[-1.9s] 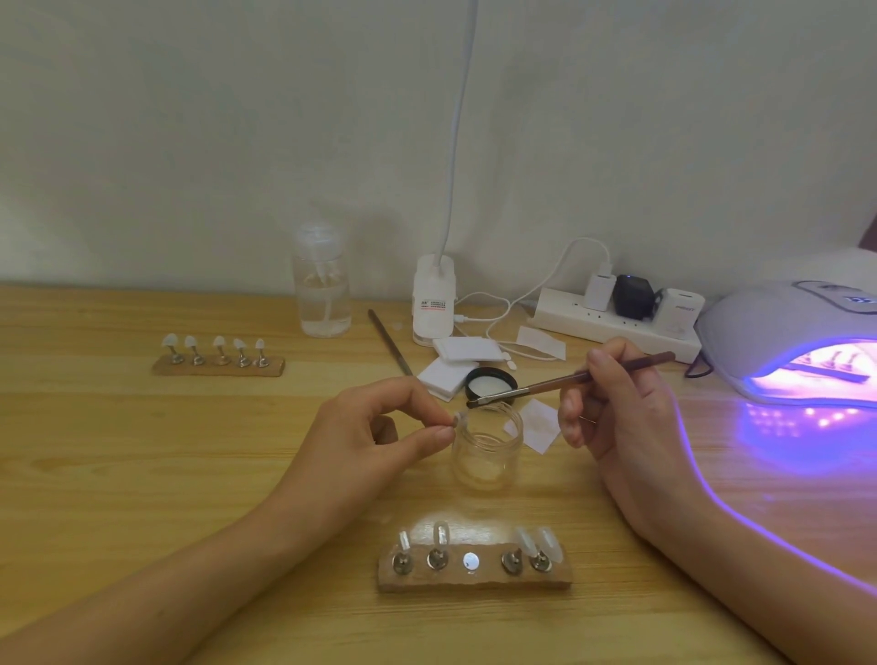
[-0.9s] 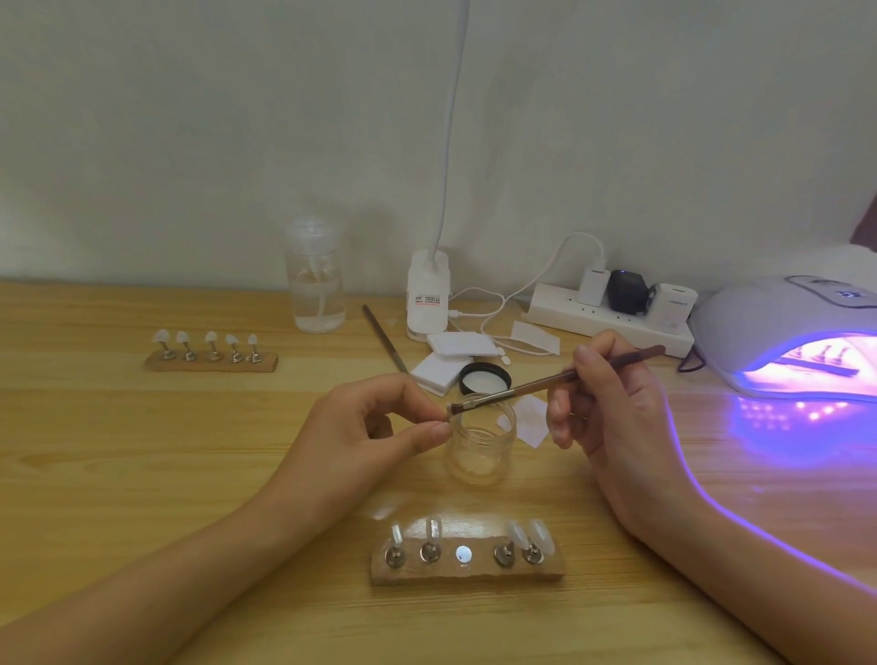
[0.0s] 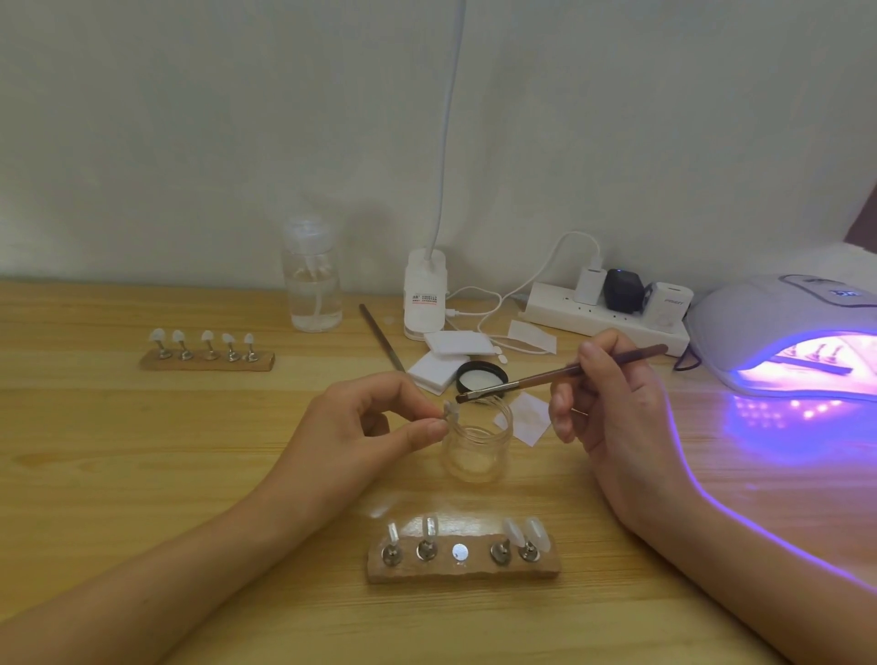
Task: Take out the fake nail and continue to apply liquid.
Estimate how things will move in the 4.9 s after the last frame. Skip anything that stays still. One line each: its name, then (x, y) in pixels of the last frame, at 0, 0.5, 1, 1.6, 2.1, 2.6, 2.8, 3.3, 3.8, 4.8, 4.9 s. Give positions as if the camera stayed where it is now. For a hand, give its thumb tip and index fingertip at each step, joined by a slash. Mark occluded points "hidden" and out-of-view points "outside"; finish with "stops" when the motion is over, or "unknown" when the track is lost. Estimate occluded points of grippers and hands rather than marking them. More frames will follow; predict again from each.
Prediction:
brown-handled nail brush: (562, 373) (559, 378) (554, 375) (556, 376) (555, 378) (551, 378) (561, 373) (557, 378) (555, 377) (573, 378) (581, 377)

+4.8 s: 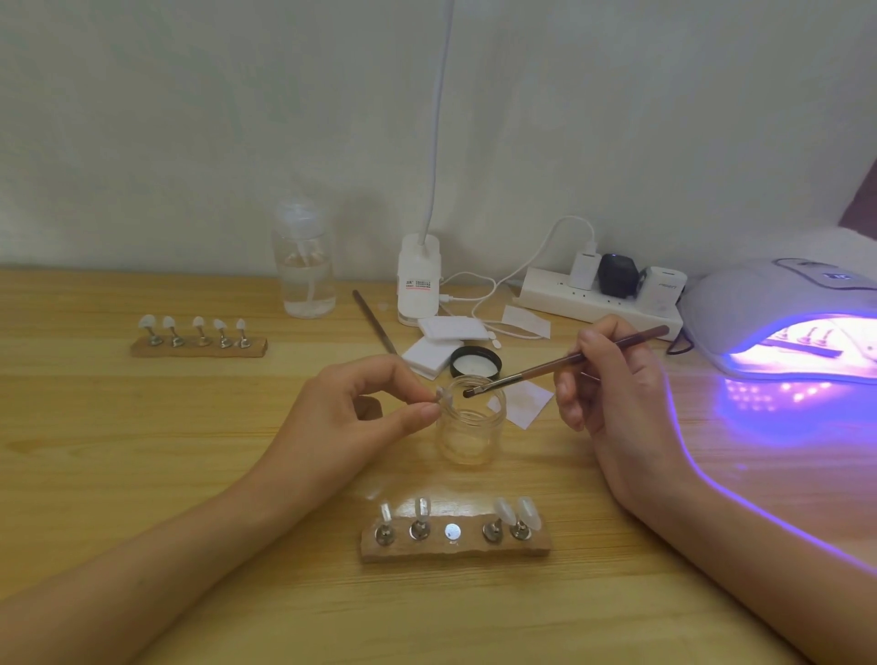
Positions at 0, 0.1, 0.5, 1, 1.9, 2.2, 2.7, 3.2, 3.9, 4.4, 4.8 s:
brown-handled nail brush: (566, 361) (573, 360) (607, 355) (586, 354) (581, 356) (580, 355) (579, 356) (562, 350) (547, 348) (560, 357) (549, 363)
fake nail on metal peg: (443, 398) (444, 399) (442, 398) (462, 446) (450, 511) stops
fake nail on metal peg: (497, 522) (497, 522) (497, 522) (497, 522) (497, 522) (497, 522) (503, 521) (445, 385) (424, 377) (443, 398) (443, 398)
left hand: (441, 412)/(430, 413) (442, 409)/(429, 413) (432, 411)/(424, 411) (478, 459)/(474, 459) (445, 523)/(456, 521) (480, 538)/(481, 503) (507, 524)/(499, 517) (476, 404)/(453, 388) (425, 382)/(434, 378) (438, 403)/(435, 399) (438, 404)/(434, 402)
right hand: (577, 327)/(582, 358) (587, 327)/(591, 356) (618, 326)/(630, 350) (597, 324)/(604, 349) (593, 325)/(598, 351) (593, 324)/(596, 350) (591, 326)/(595, 352) (562, 310)/(578, 343) (548, 312)/(562, 343) (579, 322)/(583, 354) (562, 326)/(565, 359)

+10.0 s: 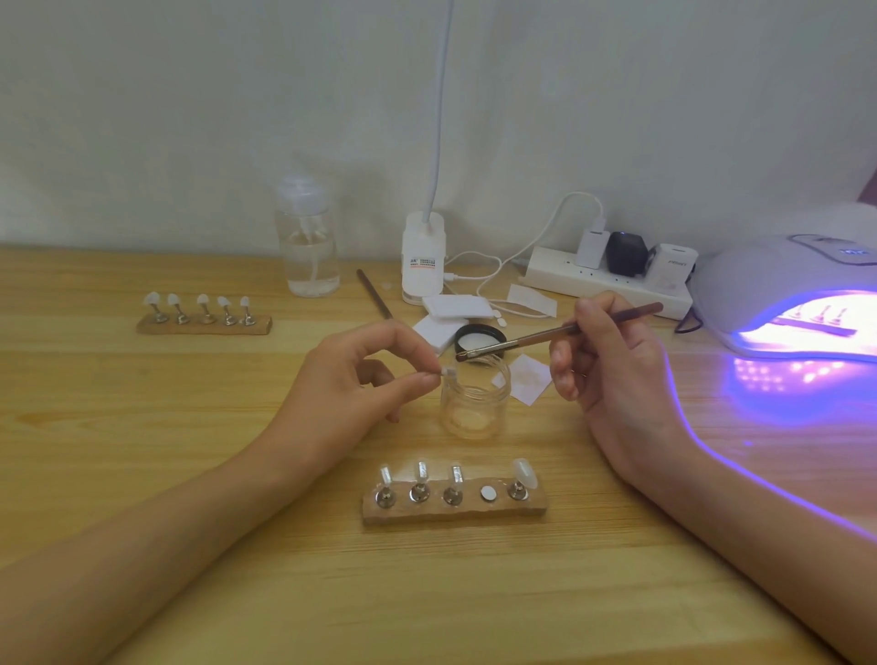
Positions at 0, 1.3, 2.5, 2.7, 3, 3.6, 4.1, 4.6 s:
left hand: (439, 379)/(436, 374) (443, 386)/(433, 382) (451, 389)/(436, 384) stops

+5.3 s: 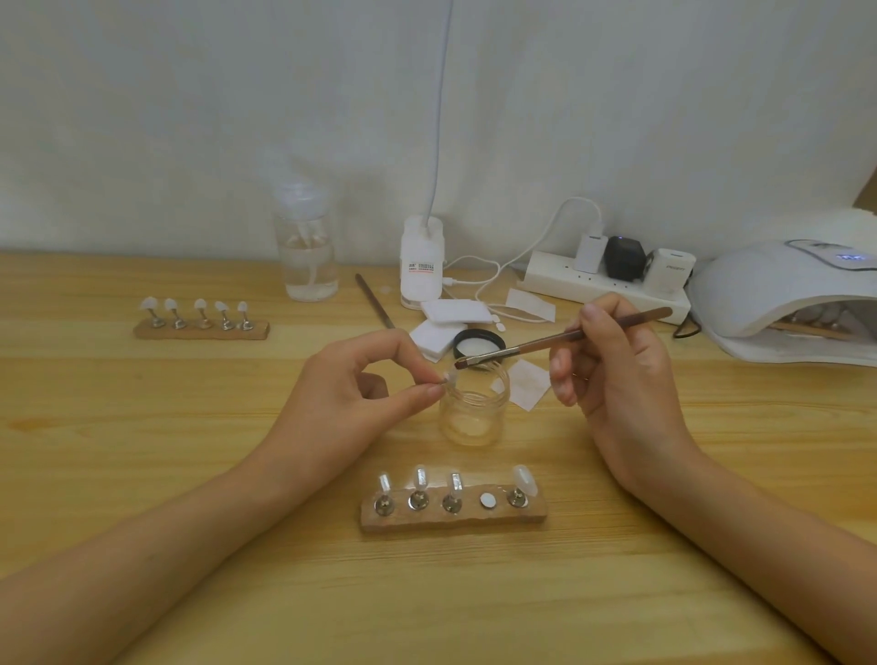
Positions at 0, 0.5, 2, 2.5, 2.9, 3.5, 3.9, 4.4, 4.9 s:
brown-handled nail brush: (563, 337) (553, 342) (620, 332) (634, 336) (594, 309) (486, 354) (545, 412) (528, 449) (553, 442)
fake nail on metal peg: (448, 380) (449, 380) (446, 381) (448, 383) (435, 374) (441, 394) (496, 450) (490, 496) (489, 491)
left hand: (449, 395)/(432, 393) (444, 394)/(431, 394) (451, 398)/(430, 391) (441, 394)/(430, 392) (445, 386)/(440, 378) (448, 413)/(420, 391) (359, 298)/(349, 401) (361, 304)/(358, 399) (366, 306)/(370, 396)
right hand: (578, 306)/(571, 334) (568, 310)/(561, 338) (630, 299)/(635, 326) (646, 318)/(641, 323) (578, 313)/(548, 308) (441, 395)/(438, 381) (491, 456)/(496, 451) (496, 510)/(485, 496) (522, 522)/(510, 476)

